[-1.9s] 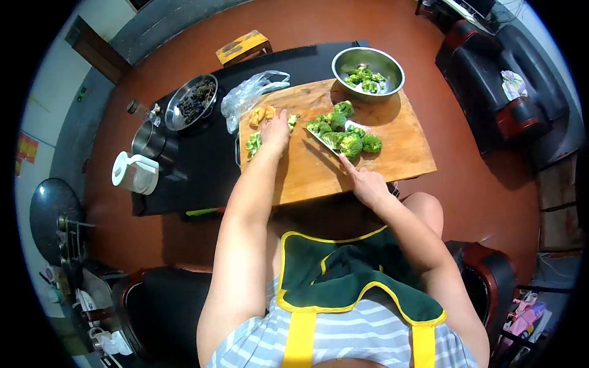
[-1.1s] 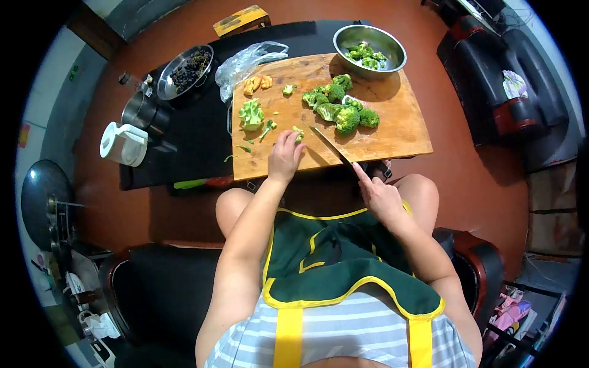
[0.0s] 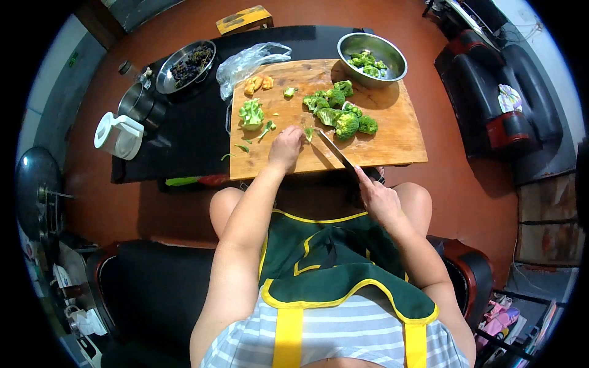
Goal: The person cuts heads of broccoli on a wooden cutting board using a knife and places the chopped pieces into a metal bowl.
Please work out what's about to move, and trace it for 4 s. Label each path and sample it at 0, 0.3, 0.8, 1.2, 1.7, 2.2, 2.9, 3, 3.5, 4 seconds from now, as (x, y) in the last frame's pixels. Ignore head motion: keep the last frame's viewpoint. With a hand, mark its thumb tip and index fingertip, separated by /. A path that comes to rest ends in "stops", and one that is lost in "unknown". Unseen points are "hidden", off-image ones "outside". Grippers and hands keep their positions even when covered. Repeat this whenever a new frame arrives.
kitchen knife: (341, 155) (339, 158) (332, 160) (339, 162) (348, 158) (351, 155) (343, 158) (341, 154) (322, 151) (331, 162)
small broccoli floret: (308, 133) (310, 137) (310, 134) (307, 136) (324, 129) hidden hidden hidden hidden hidden
medium broccoli floret: (312, 102) (312, 102) (312, 102) (312, 102) (312, 102) (312, 102) (300, 109) (295, 124) (297, 126) (299, 125)
left hand: (301, 138)/(302, 134) (304, 141)/(307, 133) (307, 139)/(306, 134) (302, 140)/(300, 135) (320, 135)/(318, 130) (365, 58)/(355, 44) (296, 110)/(291, 103) (291, 126)/(282, 118) (289, 136)/(288, 136) (284, 119)/(284, 111)
right hand: (362, 189)/(358, 166) (364, 195)/(358, 170) (365, 200)/(350, 171) (359, 180)/(354, 160) (367, 192)/(366, 170) (366, 187)/(365, 164) (361, 190)/(360, 167) (358, 189)/(358, 165) (347, 186)/(338, 159) (349, 194)/(348, 170)

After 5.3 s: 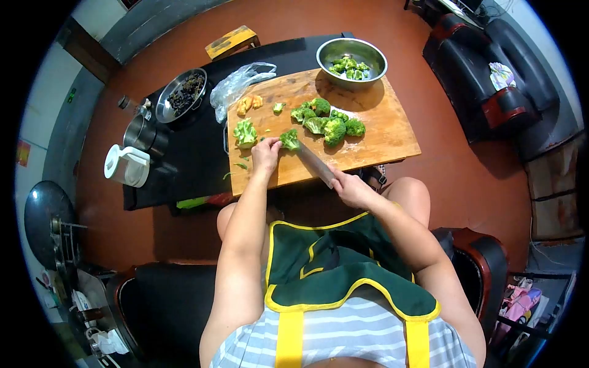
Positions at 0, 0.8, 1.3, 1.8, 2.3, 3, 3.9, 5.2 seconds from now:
kitchen knife: (318, 166) (316, 160) (309, 167) (307, 164) (315, 168) (305, 169) (332, 153) (337, 164)
medium broccoli floret: (289, 140) (284, 144) (285, 148) (285, 148) (284, 153) (285, 151) (300, 135) hidden
left hand: (279, 143)/(277, 138) (278, 147)/(280, 133) (283, 152)/(280, 141) (282, 152)/(280, 141) (280, 157)/(279, 145) (281, 153)/(279, 146) (311, 141)/(288, 121) (336, 65)/(335, 50)
right hand: (334, 182)/(329, 161) (330, 177)/(328, 158) (339, 201)/(327, 173) (342, 198)/(324, 169) (335, 183)/(324, 162) (343, 202)/(324, 175) (351, 183)/(349, 160) (354, 194)/(353, 170)

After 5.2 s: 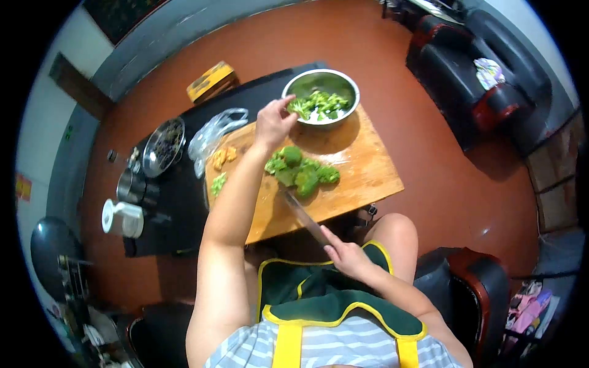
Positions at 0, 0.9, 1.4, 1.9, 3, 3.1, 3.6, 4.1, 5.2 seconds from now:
kitchen knife: (307, 221) (288, 222) (287, 222) (295, 222) (305, 226) (304, 226) (307, 226) (297, 217) (290, 222)
large broccoli floret: (306, 180) (306, 180) (306, 180) (306, 180) (306, 180) (306, 180) (292, 175) (267, 197) (267, 196)
left hand: (294, 114)/(292, 97) (266, 204)/(261, 200) (267, 204)/(263, 201) (263, 201)/(264, 185) (286, 132)/(286, 127) (283, 164)/(283, 157) (294, 185)/(286, 164) (261, 201)/(259, 187) (265, 202)/(258, 187)
right hand: (327, 249)/(325, 225) (321, 253)/(304, 231) (324, 252)/(304, 228) (322, 258)/(311, 230) (324, 253)/(314, 234) (324, 253)/(314, 234) (332, 251)/(319, 233) (324, 247)/(319, 228) (312, 247)/(307, 229)

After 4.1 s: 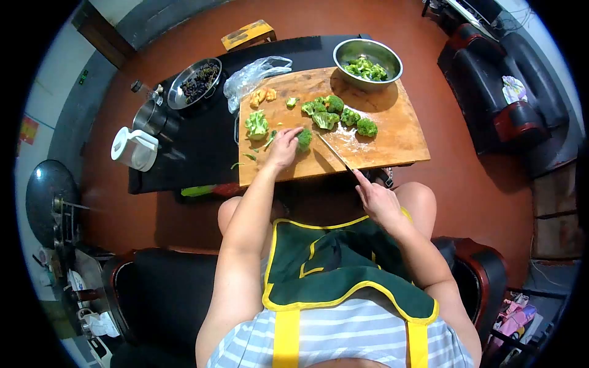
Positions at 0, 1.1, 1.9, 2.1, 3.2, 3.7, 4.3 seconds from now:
kitchen knife: (339, 156) (329, 161) (340, 168) (332, 165) (336, 158) (344, 157) (334, 157)
broccoli piece with stem: hidden hidden hidden hidden hidden (305, 124) (316, 132)
left hand: (298, 141)/(299, 127) (302, 142)/(297, 127) (302, 144)/(300, 128) (305, 143)/(299, 128) (298, 146)/(292, 138) (305, 140)/(299, 132) (309, 139)/(306, 132)
right hand: (359, 190)/(358, 170) (347, 189)/(344, 172) (353, 196)/(354, 180) (346, 197)/(347, 178) (351, 187)/(351, 168) (357, 189)/(359, 169) (349, 188)/(349, 166)

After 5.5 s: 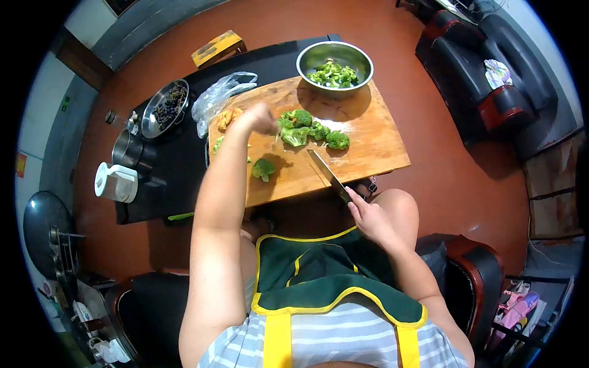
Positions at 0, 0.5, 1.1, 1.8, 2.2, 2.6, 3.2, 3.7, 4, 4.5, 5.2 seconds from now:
kitchen knife: (330, 176) (328, 182) (308, 189) (306, 183) (315, 180) (329, 170) (329, 171) (316, 180) (327, 178) (316, 184) (311, 181)
large broccoli floret: (263, 169) (263, 169) (279, 159) (278, 162) hidden hidden hidden hidden hidden hidden hidden
slender broccoli piece: hidden hidden hidden (276, 163) (276, 163) (276, 163) (276, 163) (280, 165) (292, 158) (291, 163) (287, 161)
left hand: (278, 132)/(269, 130) (274, 173)/(276, 143) (279, 170)/(272, 150) (271, 172)/(272, 145) (276, 162)/(270, 133) (286, 156)/(280, 155) (270, 138)/(273, 136) (276, 160)/(279, 148) (289, 161)/(293, 140) (289, 164)/(288, 152) (287, 159)/(286, 153)
right hand: (351, 205)/(349, 186) (349, 211)/(347, 193) (329, 221)/(326, 199) (325, 199)/(320, 185) (334, 210)/(334, 189) (347, 201)/(346, 181) (347, 205)/(347, 184) (336, 209)/(335, 189) (345, 209)/(345, 188) (338, 216)/(335, 193) (337, 214)/(329, 189)

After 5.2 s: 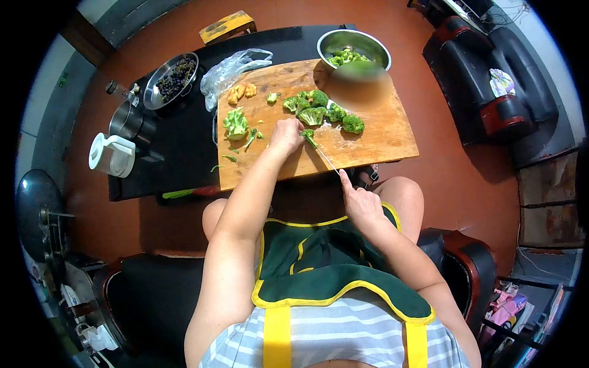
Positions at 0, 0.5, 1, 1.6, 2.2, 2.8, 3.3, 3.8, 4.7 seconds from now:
kitchen knife: (328, 160) (330, 158) (364, 144) (373, 151) (315, 169) (310, 162) (338, 159) (345, 159) (325, 164)
thin broccoli slice: hidden hidden hidden hidden hidden (303, 141) (303, 141) (317, 145) hidden
left hand: (302, 137)/(301, 132) (298, 134)/(299, 126) (315, 139)/(318, 129) (299, 97)/(307, 80) (282, 151)/(276, 136) (273, 152)/(270, 135) (298, 145)/(302, 134) (299, 146)/(312, 138) (270, 148)/(268, 133)
right hand: (351, 195)/(345, 170) (350, 182)/(345, 166) (383, 176)/(380, 160) (389, 184)/(387, 167) (343, 208)/(334, 183) (327, 181)/(322, 162) (356, 195)/(356, 172) (360, 194)/(360, 171) (347, 200)/(344, 178)

